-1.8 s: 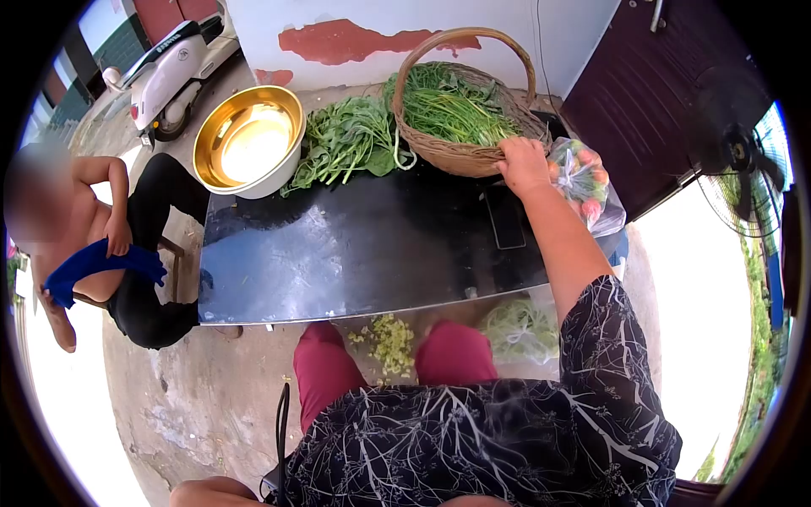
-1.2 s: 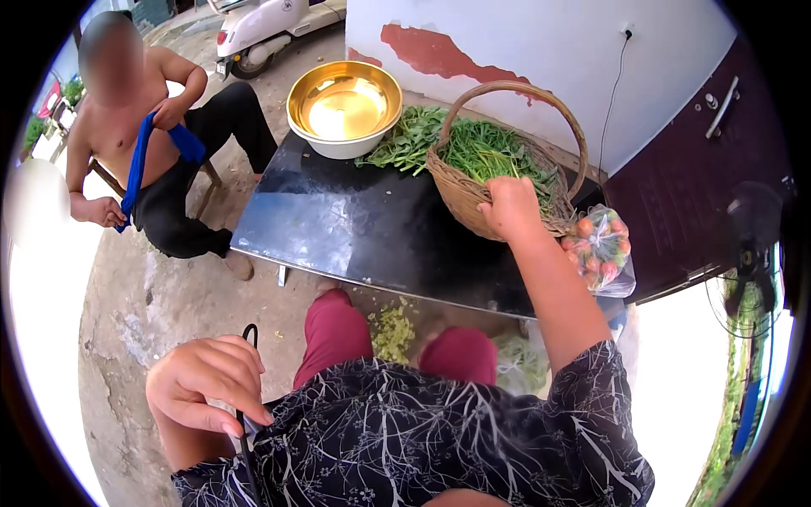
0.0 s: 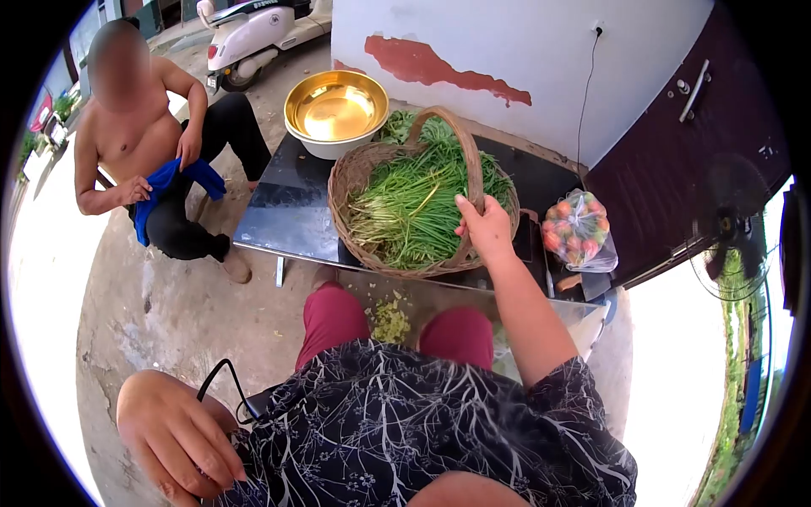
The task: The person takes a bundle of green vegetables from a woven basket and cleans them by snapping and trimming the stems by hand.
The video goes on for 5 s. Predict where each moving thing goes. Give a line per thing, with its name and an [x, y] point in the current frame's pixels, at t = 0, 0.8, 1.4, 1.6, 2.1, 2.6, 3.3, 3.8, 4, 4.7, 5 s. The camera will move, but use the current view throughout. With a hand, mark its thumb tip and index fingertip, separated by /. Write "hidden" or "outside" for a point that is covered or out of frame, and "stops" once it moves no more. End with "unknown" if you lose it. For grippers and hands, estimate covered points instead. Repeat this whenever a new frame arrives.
woven wicker basket with handle: [422, 205] [427, 194] [426, 196] [423, 199] [421, 191] [445, 183] [452, 181] [446, 188] stops
bundle of long green chives: hidden hidden hidden hidden hidden hidden [419, 186] [451, 188] [463, 185] [447, 200] [499, 185]
sprig of broad green leaves: [475, 223] [452, 251] [553, 199] [604, 175] hidden hidden hidden hidden hidden hidden hidden
left hand: [211, 502]/outside [349, 241]/[356, 235] [394, 257]/[392, 247] [395, 257]/[391, 250] [399, 277]/[398, 252] [430, 233]/[427, 214] [405, 199]/[405, 181] [429, 187]/[440, 162] [411, 178]/[406, 140] [424, 207]/[427, 198] [432, 215]/[434, 192]
right hand: [461, 198]/[466, 209] [459, 245]/[457, 242] [576, 199]/[583, 189] [607, 173]/[612, 166] [459, 178]/[442, 173] [472, 157]/[476, 156] [475, 158]/[477, 157] [440, 199]/[447, 171] [452, 193]/[460, 183] [428, 213]/[434, 181] [473, 190]/[477, 181]

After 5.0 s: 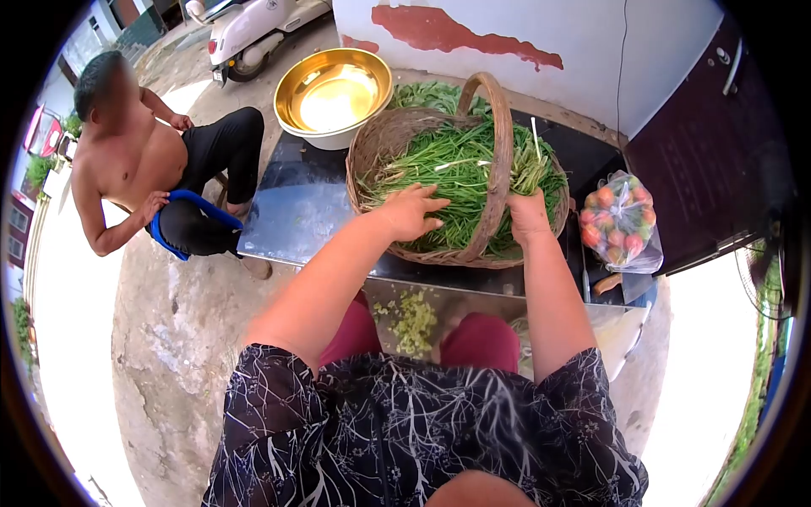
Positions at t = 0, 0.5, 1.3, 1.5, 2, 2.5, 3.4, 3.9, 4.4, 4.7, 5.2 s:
woven wicker basket with handle: [457, 185] [457, 185] [462, 188] [466, 187] [472, 171] stops
bundle of long green chives: [525, 180] [529, 199] [603, 229] [587, 250] [581, 261] [561, 288] [488, 341] [438, 346] [407, 365] [380, 362] [328, 363]
left hand: [441, 220]/[444, 189] [482, 204]/[489, 191] [398, 232]/[381, 224] [403, 240]/[396, 215] [400, 195]/[387, 190] [476, 272]/[469, 274] [361, 325]/[361, 317] [397, 328]/[356, 264] [423, 371]/[430, 343] [386, 356]/[389, 341] [329, 343]/[325, 324]
right hand: [490, 188]/[497, 174] [499, 207]/[504, 187] [619, 212]/[617, 209] [603, 233]/[601, 233] [603, 255]/[611, 233] [580, 288]/[592, 274] [468, 349]/[469, 324] [418, 354]/[418, 330] [386, 387]/[382, 340] [386, 391]/[385, 340] outside/[508, 447]

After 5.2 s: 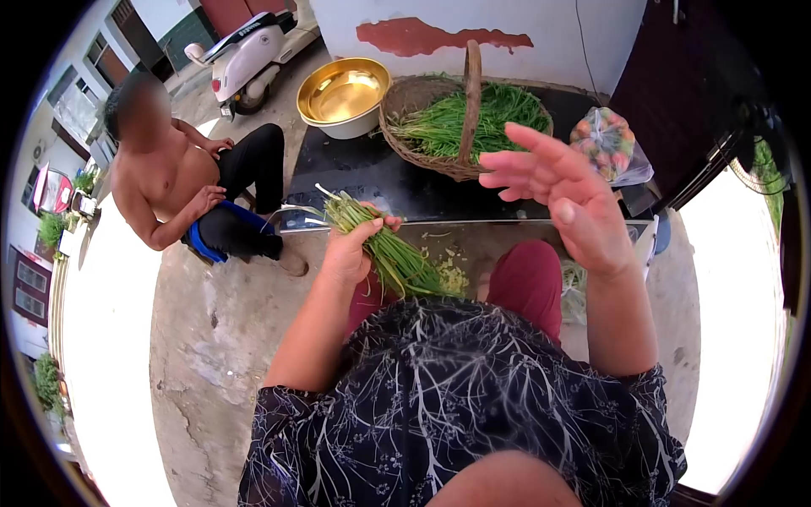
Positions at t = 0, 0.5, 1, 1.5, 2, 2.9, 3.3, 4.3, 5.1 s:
bundle of long green chives: [380, 245] [369, 250] [376, 248] [387, 243] [394, 248] [403, 229] [423, 239] [420, 250] [406, 245]
left hand: [380, 223]/[375, 210] [364, 231]/[358, 218] [366, 227]/[360, 215] [388, 224]/[382, 209] [403, 232]/[402, 212] [425, 226]/[414, 213] [435, 250]/[428, 233] [440, 260]/[443, 239] [422, 235]/[422, 226]

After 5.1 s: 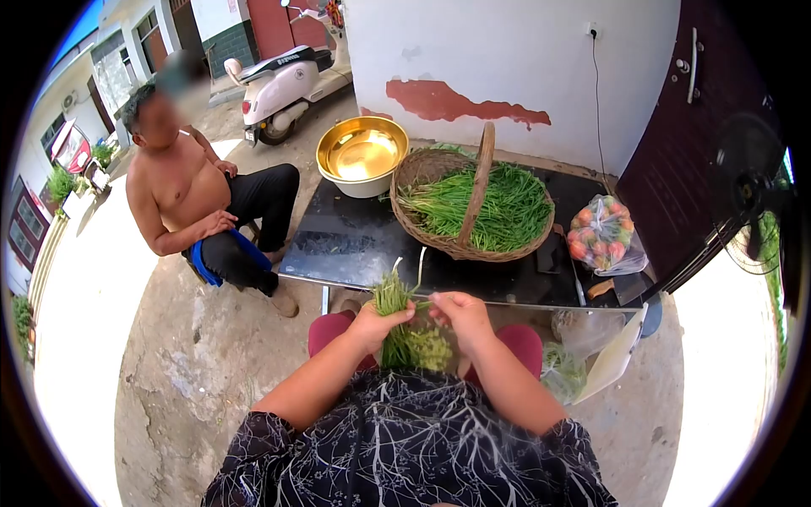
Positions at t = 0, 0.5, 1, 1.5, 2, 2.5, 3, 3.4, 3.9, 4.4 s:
bundle of long green chives: [394, 319] [356, 313] [398, 324] [399, 324] [396, 324] [401, 325] [399, 326] [399, 323] [398, 325] [390, 321]
left hand: [411, 313]/[411, 304] [370, 295]/[363, 293] [419, 328]/[411, 319] [421, 329]/[413, 319] [417, 333]/[410, 323] [423, 333]/[416, 323] [418, 332]/[409, 324] [419, 328]/[411, 321] [417, 331]/[410, 325] [406, 320]/[400, 314]
right hand: [437, 296]/[433, 298] [494, 288]/[492, 294] [429, 309]/[423, 316] [427, 313]/[422, 314] [438, 314]/[437, 312] [424, 322]/[423, 324] [435, 322]/[435, 324] [426, 320]/[422, 319] [516, 273]/[505, 272] [526, 269]/[516, 267]

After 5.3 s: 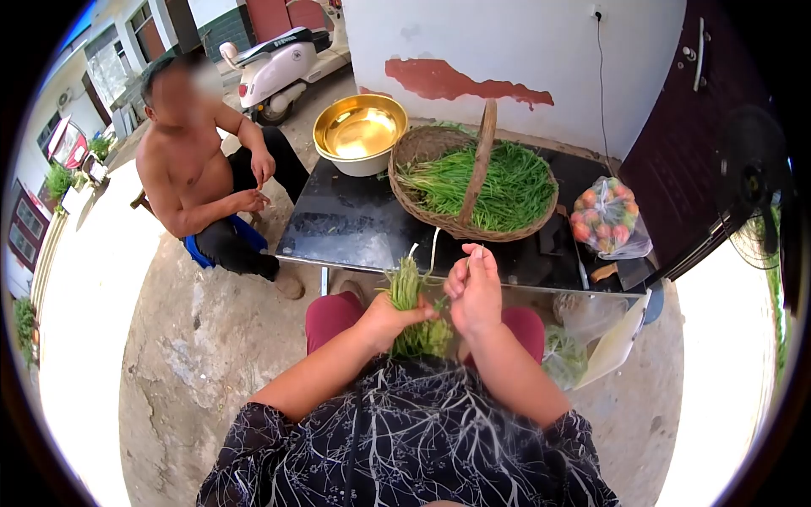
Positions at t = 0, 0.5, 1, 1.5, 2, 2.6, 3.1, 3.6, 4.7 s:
bundle of long green chives: [407, 304] [379, 297] [385, 298] [348, 293] [400, 303] [391, 304] stops
left hand: [431, 313]/[424, 306] [396, 283]/[388, 279] [396, 288]/[389, 281] [365, 276]/[357, 273] [422, 308]/[415, 301] [415, 305]/[408, 300] [420, 307]/[412, 303] [421, 308]/[413, 303] [412, 305]/[409, 297]
right hand: [480, 249]/[466, 249] [438, 280]/[431, 280] [442, 290]/[440, 294] [493, 273]/[493, 276] [440, 296]/[440, 298] [444, 290]/[448, 297] [436, 295]/[437, 304] [450, 285]/[440, 288] [485, 278]/[475, 278]

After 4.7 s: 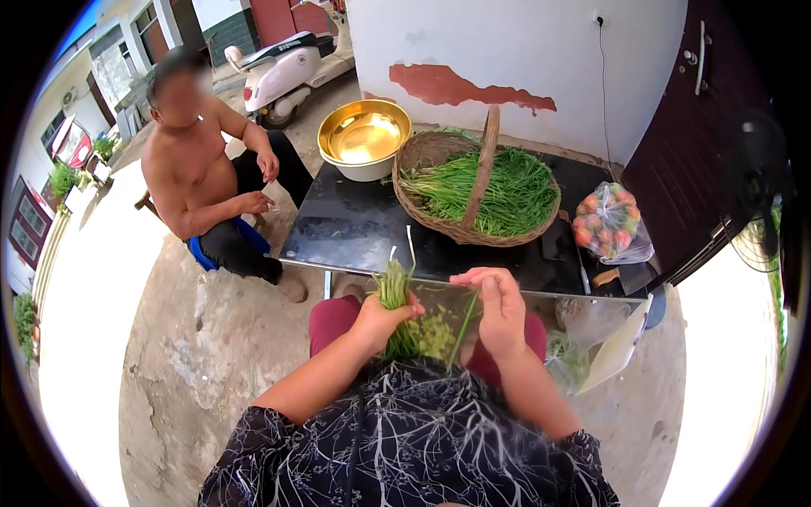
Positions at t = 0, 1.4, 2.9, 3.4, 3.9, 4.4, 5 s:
left hand: [415, 309]/[412, 300] [415, 300]/[410, 298] [421, 315]/[421, 316] [418, 314]/[418, 317] [430, 320]/[428, 315] [423, 321]/[422, 319] [422, 327]/[419, 331]
right hand: [487, 282]/[477, 282] [483, 275]/[480, 279] [436, 311]/[437, 312] [497, 281]/[499, 286] [432, 306]/[434, 309] [431, 314]/[431, 316] [437, 328]/[437, 324]

